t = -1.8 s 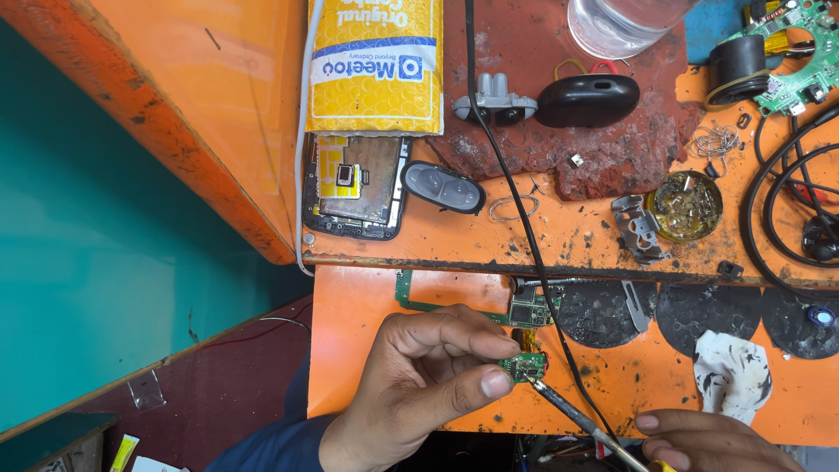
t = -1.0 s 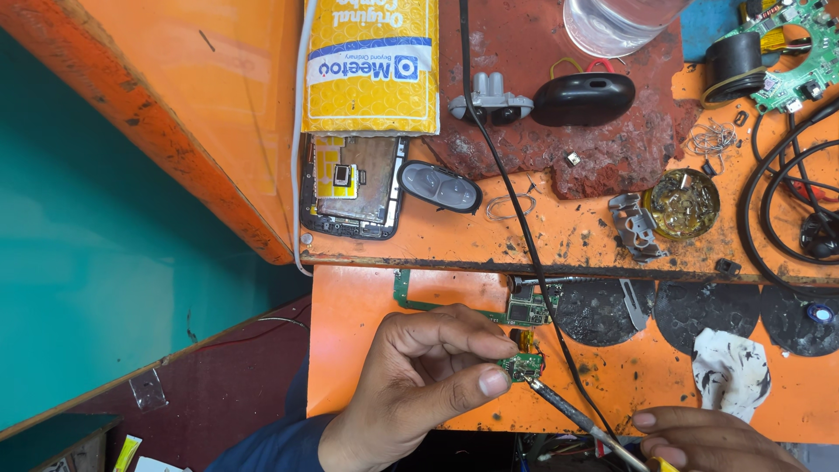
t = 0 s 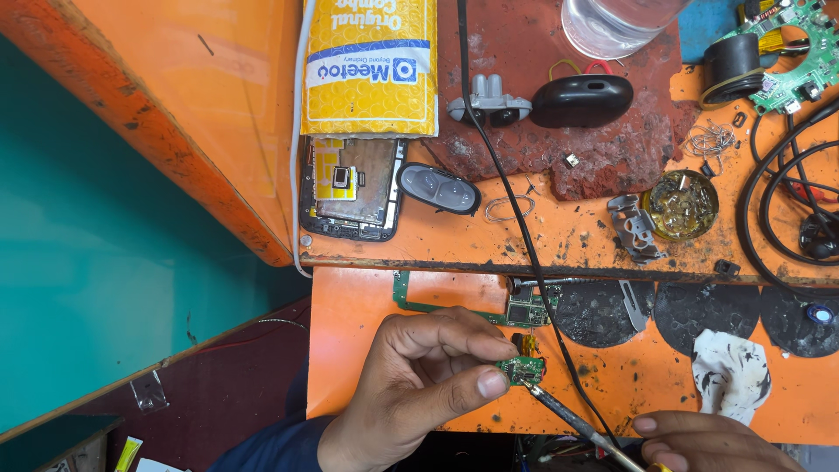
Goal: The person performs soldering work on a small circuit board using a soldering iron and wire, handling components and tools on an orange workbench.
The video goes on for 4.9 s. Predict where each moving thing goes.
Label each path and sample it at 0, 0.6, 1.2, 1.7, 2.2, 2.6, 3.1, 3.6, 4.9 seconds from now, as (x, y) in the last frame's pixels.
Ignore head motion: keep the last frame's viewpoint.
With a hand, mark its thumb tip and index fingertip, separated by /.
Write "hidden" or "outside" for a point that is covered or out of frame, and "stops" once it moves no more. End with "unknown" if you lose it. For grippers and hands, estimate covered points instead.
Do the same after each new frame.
yellow-handled soldering iron: (596, 437) (604, 436) (633, 423) (835, 433) outside outside outside outside outside
small green circuit board with attached battery: (522, 368) (522, 370) (521, 370) (523, 374) (510, 391) (503, 399) stops
left hand: (492, 381)/(502, 357) (492, 377)/(503, 356) (489, 373)/(499, 353) (492, 389)/(499, 367) (491, 411)/(497, 394) (484, 458)/(497, 444) outside outside outside
right hand: (670, 466)/(658, 441) (676, 457)/(670, 443) (716, 448)/(695, 426) (704, 457)/(683, 416) outside outside outside outside outside

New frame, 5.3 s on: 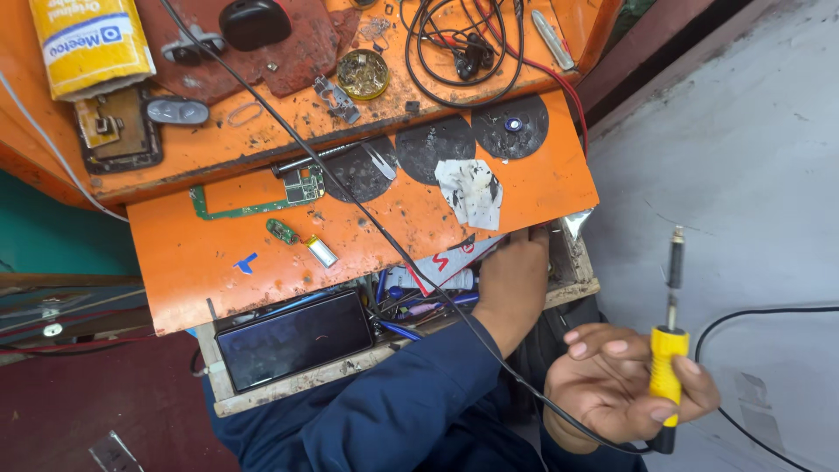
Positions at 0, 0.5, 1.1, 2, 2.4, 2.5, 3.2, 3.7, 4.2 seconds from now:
yellow-handled soldering iron: (670, 341) (589, 317) (424, 322) (413, 313) (365, 315) (363, 305) (389, 326) (363, 332) (356, 335)
spool of red wire: hidden (401, 374) (351, 383) (298, 393) (240, 402) (237, 379) hidden hidden hidden
left hand: (531, 262)/(532, 249) (403, 392)/(389, 378) (342, 409)/(324, 400) (283, 418)/(263, 412) (233, 382)/(234, 359) (281, 374)/(256, 333) (283, 294)/(270, 286) stops
right hand: (678, 414)/(692, 366) (585, 394)/(607, 342) (390, 446)/(435, 349) (384, 353)/(414, 339) (350, 350)/(358, 342) (347, 340)/(354, 333) (399, 363)/(392, 331) (370, 352)/(354, 320) (361, 346)/(347, 317)

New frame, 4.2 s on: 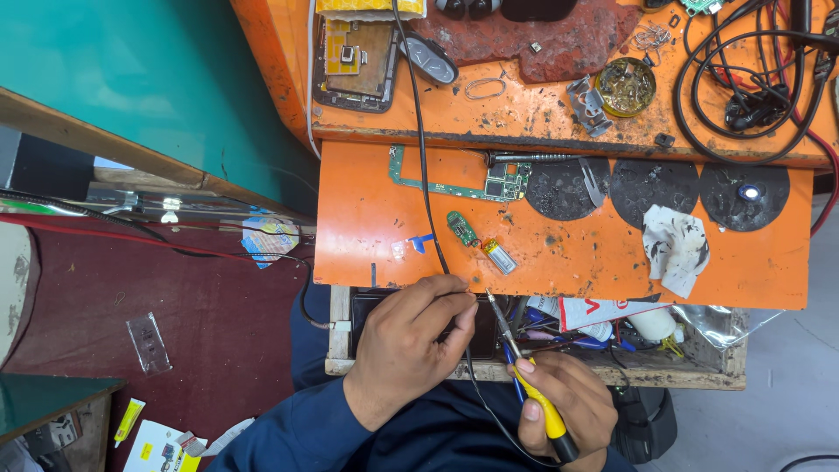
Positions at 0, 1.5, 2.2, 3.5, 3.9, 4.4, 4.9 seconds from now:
yellow-handled soldering iron: (530, 378) (537, 372) (564, 335) (529, 232) (568, 296) (608, 349) (564, 274)
small green circuit board with attached battery: (465, 232) (465, 232) (465, 232) (489, 251) stops
left hand: (472, 310)/(469, 298) (464, 308)/(462, 298) (484, 349)/(488, 338) (471, 248)/(470, 237) (465, 242)/(463, 231) (463, 241)/(458, 229) (464, 251)/(461, 238)
right hand: (530, 391)/(526, 356) (552, 386)/(542, 350) (512, 347)/(564, 337) (508, 251)/(515, 231) (541, 323)/(569, 296) (615, 342)/(601, 319) (516, 295)/(537, 276)

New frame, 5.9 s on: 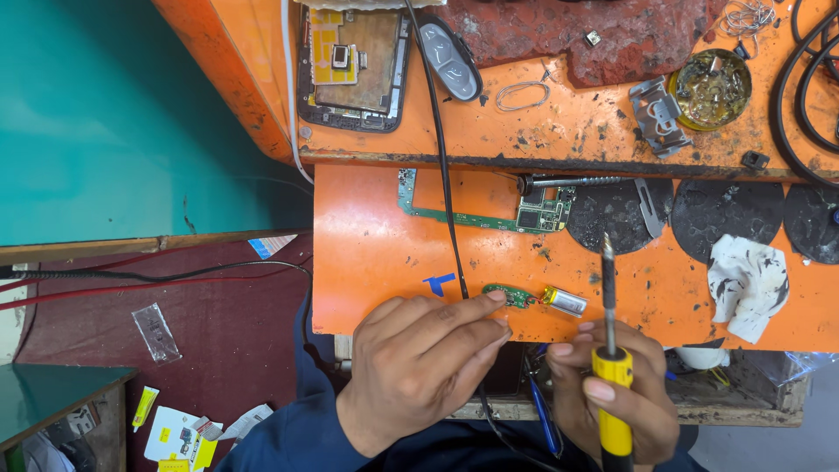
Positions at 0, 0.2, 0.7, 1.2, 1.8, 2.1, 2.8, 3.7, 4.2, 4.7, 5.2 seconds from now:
yellow-handled soldering iron: (612, 363) (617, 400) (628, 418) (622, 409) (618, 400) (611, 395) (604, 390) (601, 389) (600, 385) stops
small green circuit board with attached battery: (514, 296) (518, 295) (512, 297) (509, 296) (508, 294) (504, 293) (502, 295) stops
left hand: (500, 334)/(496, 326) (495, 327)/(497, 317) (495, 321)/(492, 314) (492, 322)/(488, 314) (492, 318)/(488, 307) (490, 317)/(487, 307) stops
right hand: (549, 352)/(594, 373) (577, 412)/(617, 409) (620, 419)/(665, 410) (646, 434)/(692, 425) (638, 421)/(678, 402) (627, 417)/(668, 398) (612, 400)/(655, 399) (607, 399)/(642, 381) (604, 397)/(649, 383) (596, 386)/(640, 384) (592, 386)/(629, 378)

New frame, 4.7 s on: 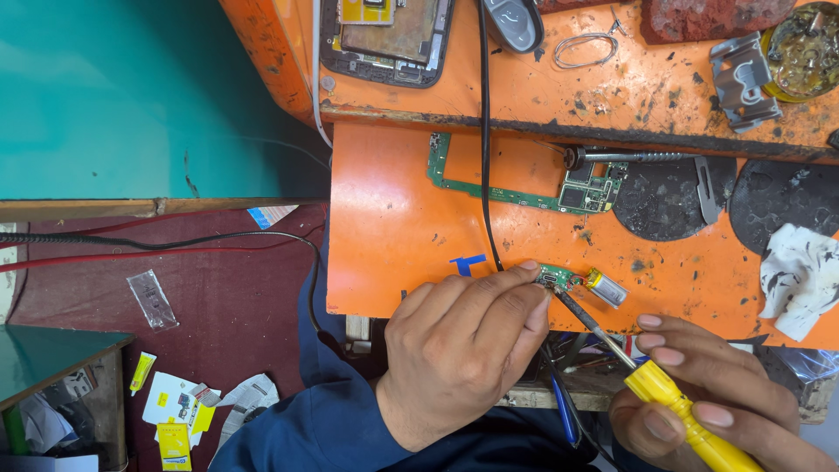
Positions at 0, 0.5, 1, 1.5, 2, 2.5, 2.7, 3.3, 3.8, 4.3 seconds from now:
yellow-handled soldering iron: (646, 379) (649, 379) (681, 407) (670, 398) (651, 382) (649, 379) (647, 379) (677, 396) (719, 398) (650, 285)
small green circuit board with attached battery: (557, 278) (559, 278) (557, 277) (556, 276) (556, 277) (558, 277) (558, 276) (561, 275) (570, 277) (580, 280)
left hand: (540, 302)/(536, 289) (540, 303)/(535, 289) (543, 301)/(536, 289) (543, 299)/(535, 289) (542, 302)/(535, 287) (544, 303)/(537, 288) (545, 301)/(537, 288) (547, 296)/(537, 287) (551, 301)/(545, 291) (562, 307)/(555, 300)
right hand: (652, 382)/(701, 382) (648, 382)/(690, 374) (715, 423)/(707, 383) (681, 405)/(745, 414) (666, 397)/(703, 372) (657, 389)/(705, 383) (656, 386)/(704, 382) (686, 416)/(750, 413) (756, 452)/(834, 437) (576, 293)/(632, 295)

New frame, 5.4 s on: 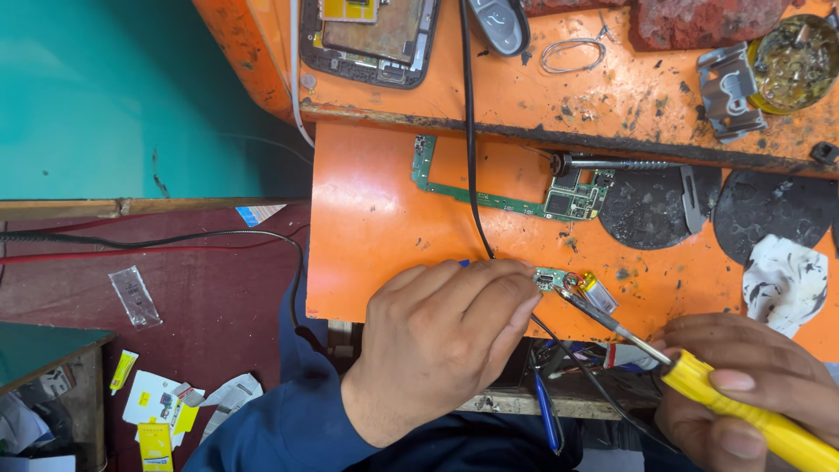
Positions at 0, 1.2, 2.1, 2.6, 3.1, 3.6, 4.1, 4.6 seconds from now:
yellow-handled soldering iron: (690, 375) (728, 375) (702, 370) (684, 310) (677, 306) (712, 322) (710, 338) (655, 303)
left hand: (530, 304)/(526, 290) (525, 304)/(523, 285) (533, 307)/(528, 289) (540, 312)/(531, 296) (541, 317)/(533, 300) (540, 314)/(528, 308) stops
right hand: (703, 409)/(709, 372) (737, 395)/(753, 368) (714, 402)/(714, 374) (551, 316)/(635, 322) (558, 314)/(625, 323) (567, 326)/(651, 334) (593, 341)/(663, 357) (562, 316)/(624, 324)

